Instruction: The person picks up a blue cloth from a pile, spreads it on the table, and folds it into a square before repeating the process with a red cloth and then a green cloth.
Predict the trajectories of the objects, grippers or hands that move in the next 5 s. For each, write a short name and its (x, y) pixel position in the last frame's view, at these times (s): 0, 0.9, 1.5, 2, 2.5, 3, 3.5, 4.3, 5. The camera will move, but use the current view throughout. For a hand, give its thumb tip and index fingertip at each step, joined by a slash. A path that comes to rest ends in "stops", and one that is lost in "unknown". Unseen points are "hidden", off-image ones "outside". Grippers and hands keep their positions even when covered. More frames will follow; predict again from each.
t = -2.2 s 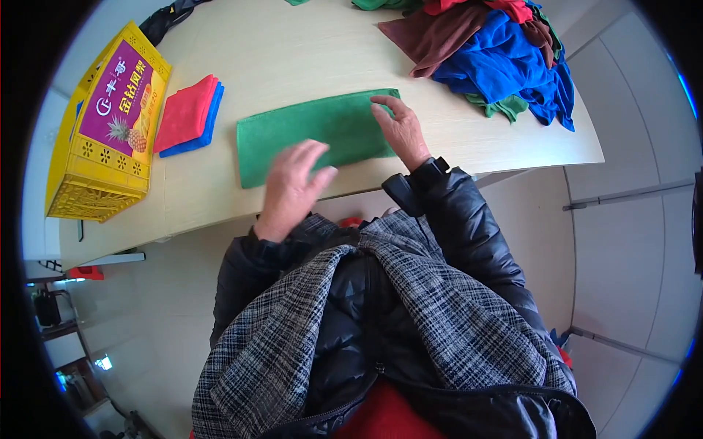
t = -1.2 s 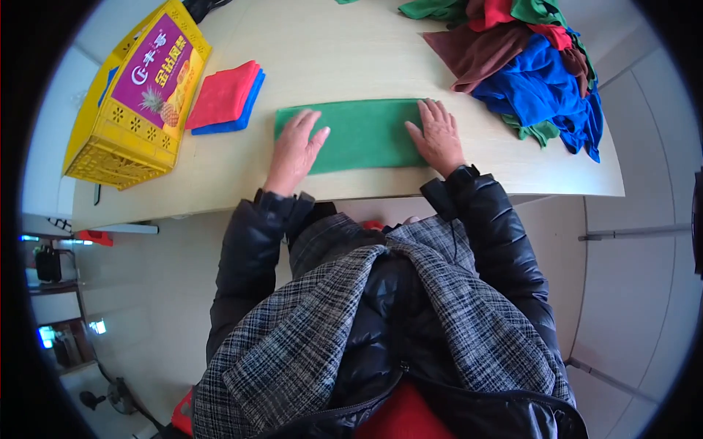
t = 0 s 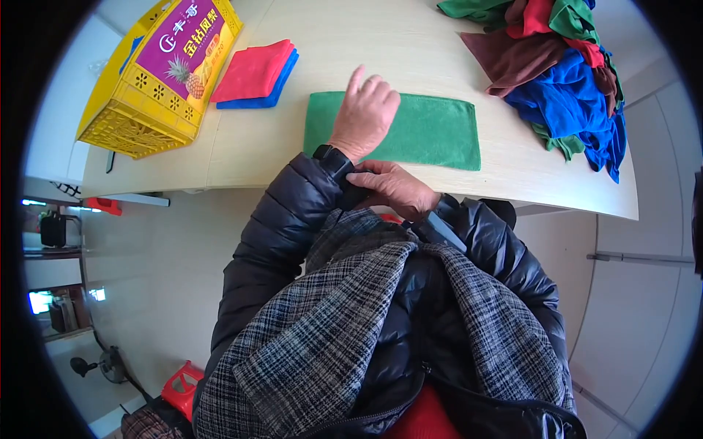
green cloth: (395, 130) (391, 128) (393, 127) (400, 130) (400, 128) (402, 130) (402, 132) (388, 136) (425, 130)
left hand: (392, 98)/(388, 95) (345, 132)/(334, 104) unknown
right hand: (346, 173)/(341, 175) (442, 127)/(457, 103) (421, 131)/(431, 103) (401, 139)/(409, 110) (478, 149)/(490, 129) (385, 146)/(405, 109) unknown

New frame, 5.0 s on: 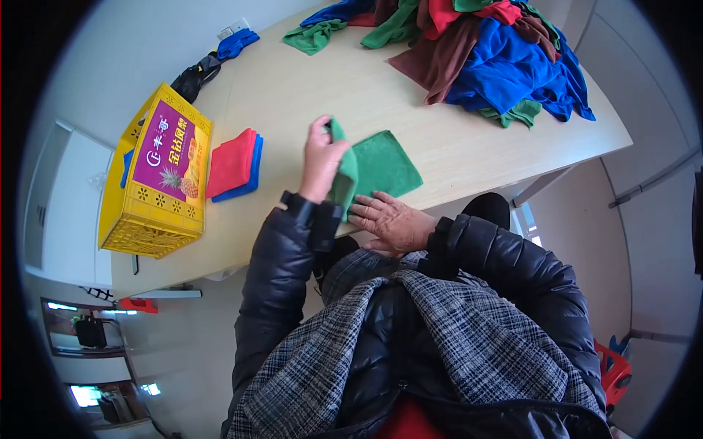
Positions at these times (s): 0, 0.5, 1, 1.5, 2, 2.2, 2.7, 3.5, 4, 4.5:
green cloth: (368, 167) (375, 167) (377, 168) (377, 165) (372, 172) (374, 172) (376, 173) (365, 175) (357, 178) (364, 182)
left hand: (344, 139)/(331, 118) (394, 151)/(382, 124) (361, 188)/(358, 167) (369, 197)/(359, 168) (351, 186)/(340, 160) (335, 162)/(328, 140) (340, 160)/(338, 146) (368, 200)/(353, 172) (368, 202)/(348, 176) (379, 220)/(362, 197)
right hand: (367, 247)/(353, 217) (376, 249)/(360, 228) (375, 244)/(353, 217) (357, 183)/(358, 156) (374, 170)/(378, 141) (359, 179)/(361, 149) (361, 179)/(361, 150) (359, 182)/(355, 153) (372, 191)/(365, 172) (371, 172)/(368, 162)

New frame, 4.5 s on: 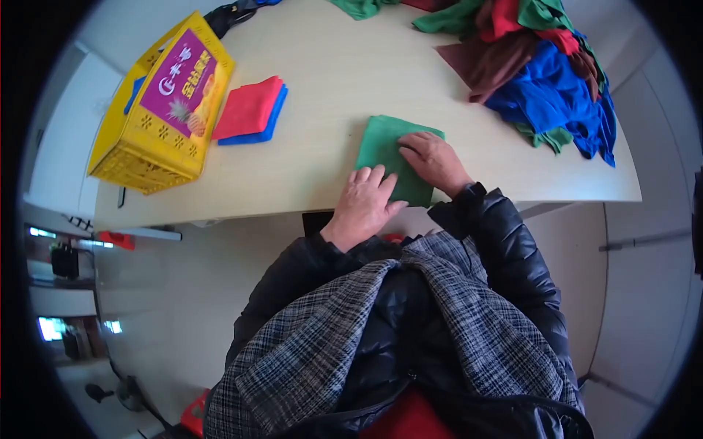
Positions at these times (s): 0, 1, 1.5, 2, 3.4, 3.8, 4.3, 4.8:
green cloth: (397, 160) (402, 158) (401, 160) (403, 159) (404, 160) (402, 160) (348, 187) (243, 153)
left hand: (403, 203)/(392, 176) (409, 166)/(393, 131) (402, 161)/(382, 129) (413, 161)/(398, 131) (393, 180)/(383, 147) (369, 199)/(365, 175) (331, 208)/(344, 201) (205, 160)/(214, 143)

